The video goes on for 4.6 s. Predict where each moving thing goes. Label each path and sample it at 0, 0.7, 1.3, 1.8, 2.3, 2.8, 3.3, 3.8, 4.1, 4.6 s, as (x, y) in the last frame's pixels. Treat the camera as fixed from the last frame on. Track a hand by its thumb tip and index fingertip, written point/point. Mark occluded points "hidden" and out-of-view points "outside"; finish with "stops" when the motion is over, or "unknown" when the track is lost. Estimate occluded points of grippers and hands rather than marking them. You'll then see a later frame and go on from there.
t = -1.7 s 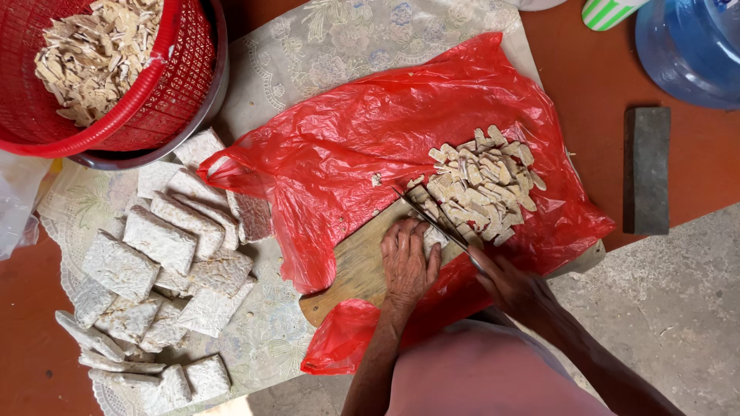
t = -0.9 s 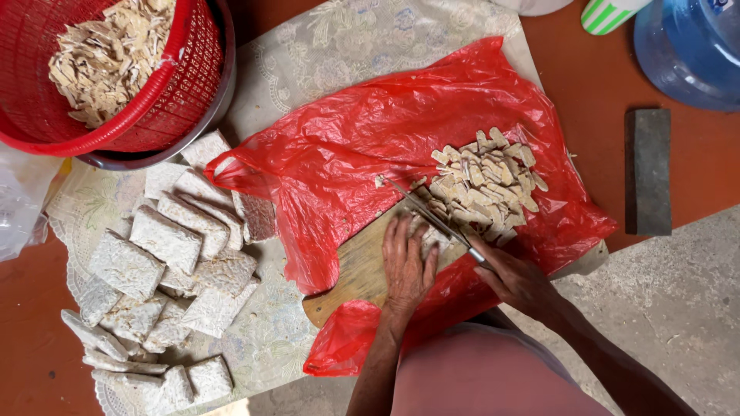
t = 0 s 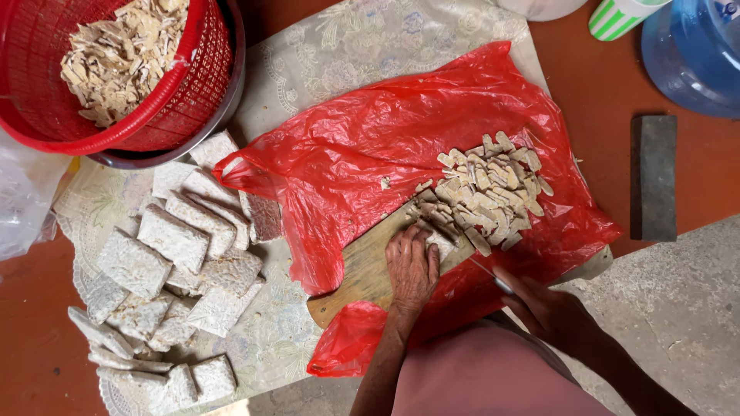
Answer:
kitchen knife: (465, 254) (471, 255) (467, 252) (454, 232) (463, 253) (463, 254) (440, 234) (430, 228) (449, 236) (438, 236)
left hand: (433, 246)/(426, 231) (438, 244)/(429, 230) (437, 243)/(427, 229) (428, 245)/(420, 227) (432, 243)/(426, 232) (432, 244)/(425, 231) (430, 241)/(422, 229) (430, 239)/(422, 229) (440, 261)/(423, 236) (439, 258)/(422, 234)
right hand: (508, 303)/(499, 267) (521, 309)/(509, 271) (517, 305)/(509, 267) (497, 284)/(490, 248) (514, 303)/(503, 267) (510, 302)/(499, 266) (484, 278)/(477, 244) (470, 272)/(463, 241) (491, 282)/(485, 249) (488, 284)/(478, 256)

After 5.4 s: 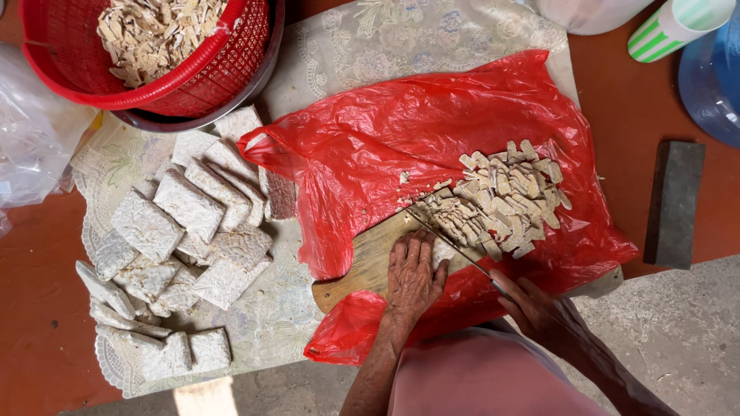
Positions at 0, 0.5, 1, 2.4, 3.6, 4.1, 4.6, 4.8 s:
kitchen knife: (456, 248) (452, 237) (456, 244) (457, 250) (456, 230) (464, 237) (466, 247) (453, 228)
left hand: (444, 264)/(430, 233) (442, 262)/(430, 232) (443, 261)/(430, 232) (440, 265)/(428, 235) (448, 257)/(441, 222) stops
right hand: (504, 301)/(496, 269) (486, 282)/(480, 249) (498, 292)/(489, 258) (496, 300)/(489, 266) (488, 282)/(486, 249) (505, 296)/(501, 263) (511, 307)/(505, 271) (487, 279)/(483, 247)

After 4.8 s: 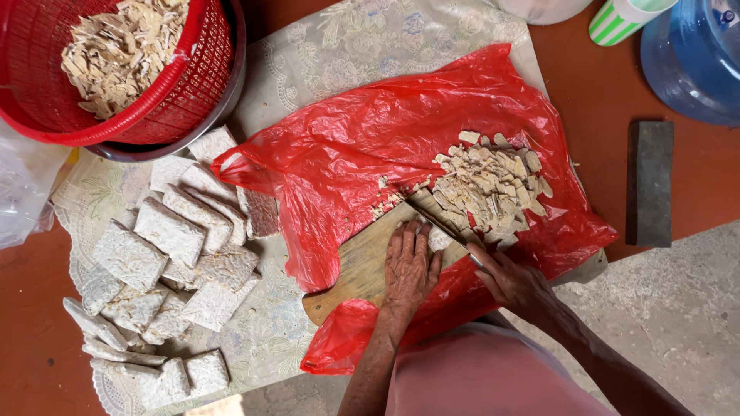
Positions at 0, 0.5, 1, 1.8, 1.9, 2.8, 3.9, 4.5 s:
kitchen knife: (441, 226) (447, 233) (449, 236) (449, 224) (455, 232) (452, 246) (457, 258) (450, 252)
right hand: (478, 273)/(471, 242) (485, 281)/(479, 251) (491, 288)/(485, 256) (472, 262)/(468, 230) (484, 277)/(479, 245) (490, 295)/(483, 262) (497, 309)/(491, 271) (488, 305)/(484, 269)

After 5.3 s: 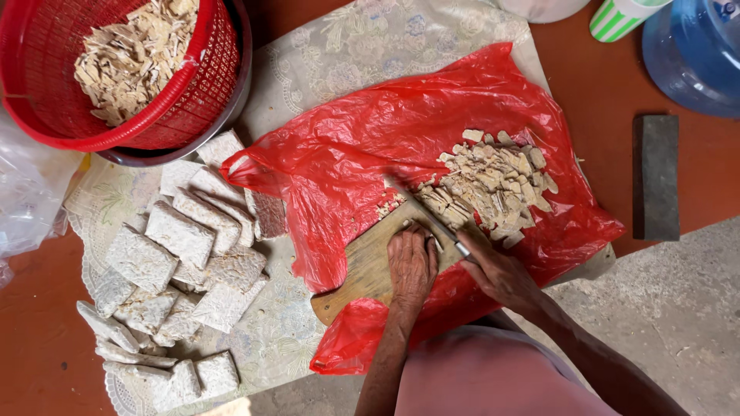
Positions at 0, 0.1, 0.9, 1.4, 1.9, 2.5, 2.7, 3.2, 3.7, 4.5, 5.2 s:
kitchen knife: (431, 218) (442, 210) (421, 250) (421, 257) (455, 202) (481, 179) (476, 180) (443, 203) (437, 217) (417, 248) (436, 203)
white tempeh block: (138, 372) (138, 372) (138, 372) (138, 372) (138, 372) (174, 357) (174, 362) (175, 355) (395, 243) (389, 250) (410, 241)
left hand: (430, 240)/(424, 230) (427, 239)/(425, 229) (367, 241)/(357, 225) (379, 278)/(365, 252) (386, 279)/(387, 251) (183, 349)/(172, 325) (200, 348)/(180, 327) (198, 362)/(194, 357) (397, 252)/(392, 249) (401, 265)/(387, 241) (424, 264)/(438, 221)
right hand: (465, 265)/(462, 231) (475, 262)/(474, 229) (461, 287)/(454, 254) (465, 292)/(457, 257) (478, 247)/(483, 211) (491, 227)/(503, 201) (485, 232)/(492, 223) (451, 249)/(465, 215) (467, 272)/(470, 238) (460, 293)/(451, 260) (480, 247)/(479, 214)

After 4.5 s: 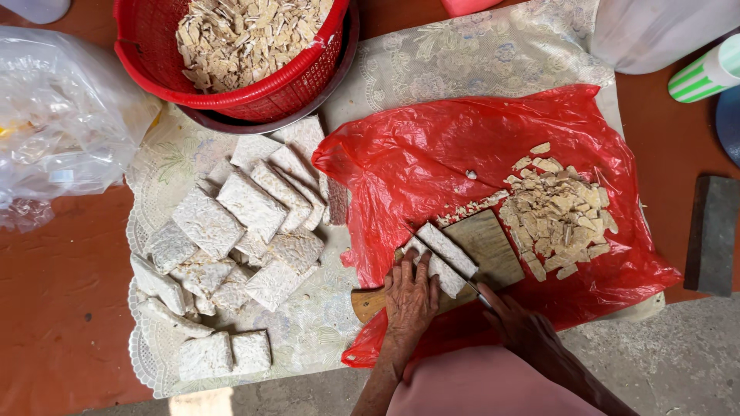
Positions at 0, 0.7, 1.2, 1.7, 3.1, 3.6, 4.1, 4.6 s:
kitchen knife: (449, 263) (477, 223) (466, 216) (453, 221) (493, 249) (495, 247) (485, 241) (477, 239)
white tempeh block: (439, 259) (453, 255) (461, 258) (462, 261) (475, 254) stops
left hand: (435, 277)/(426, 251) (453, 280)/(475, 241) (476, 271)/(467, 227) (454, 280)/(449, 238) (467, 275)/(463, 237) stops
right hand: (486, 315)/(482, 281) (513, 273)/(519, 241) (506, 243)/(503, 224) (482, 272)/(481, 242) (517, 304)/(516, 273) (517, 299)/(518, 266) (509, 290)/(509, 258) (506, 290)/(505, 258)

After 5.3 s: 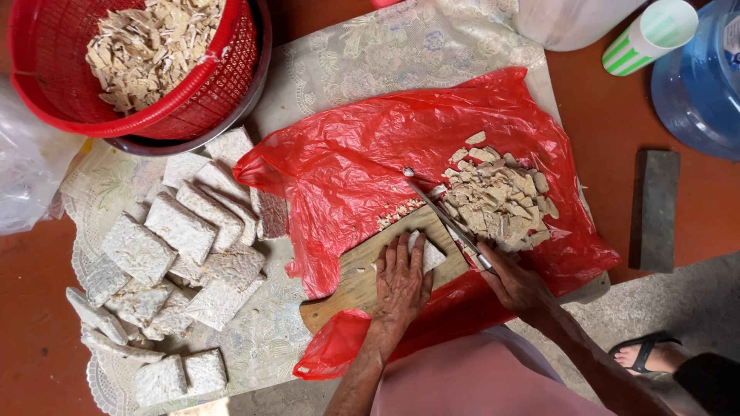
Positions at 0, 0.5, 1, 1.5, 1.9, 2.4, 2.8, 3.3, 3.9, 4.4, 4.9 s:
kitchen knife: (451, 225) (463, 255) (460, 254) (460, 251) (443, 228) (440, 235) (459, 255) (464, 265) (465, 267) (462, 263) (453, 217)
right hand: (482, 275)/(480, 244) (502, 309)/(496, 274) (501, 306)/(491, 269) (497, 302)/(490, 270) (473, 276)/(470, 245) (469, 284)/(467, 252) (495, 308)/(489, 275) (498, 313)/(491, 277) (496, 314)/(488, 277) (495, 308)/(488, 275) (480, 268)/(480, 237)

